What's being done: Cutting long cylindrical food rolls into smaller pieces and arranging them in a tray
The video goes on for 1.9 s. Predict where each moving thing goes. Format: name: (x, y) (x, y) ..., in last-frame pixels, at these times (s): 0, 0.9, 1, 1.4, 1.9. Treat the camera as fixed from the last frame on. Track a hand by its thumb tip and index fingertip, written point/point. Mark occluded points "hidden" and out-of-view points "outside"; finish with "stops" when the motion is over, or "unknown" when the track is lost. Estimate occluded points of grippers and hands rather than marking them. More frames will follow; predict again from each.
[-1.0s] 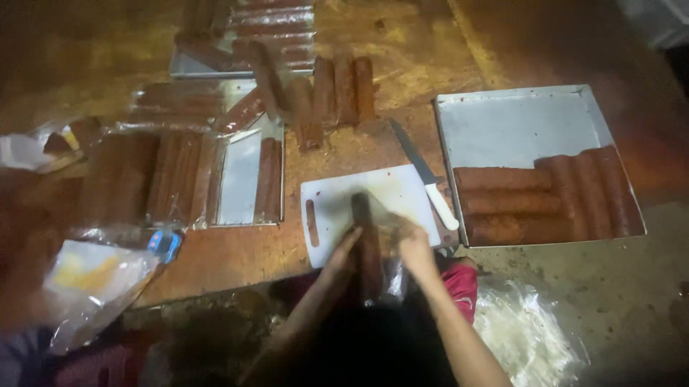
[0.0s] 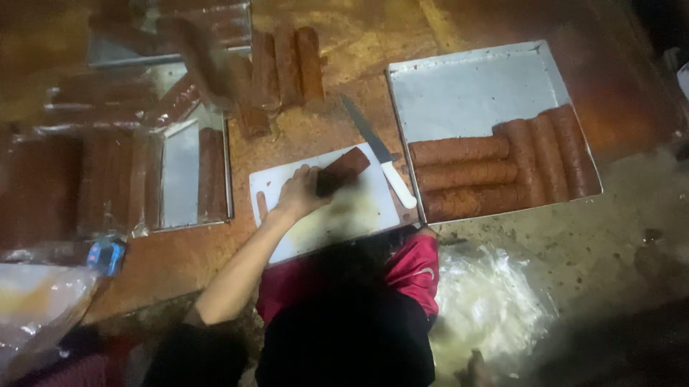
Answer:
long brown food roll: (321, 187) (326, 205) stops
white-handled knife: (381, 154) (388, 205) (386, 207) (375, 223) (369, 217)
left hand: (334, 206)/(319, 177) (361, 198)/(356, 185) stops

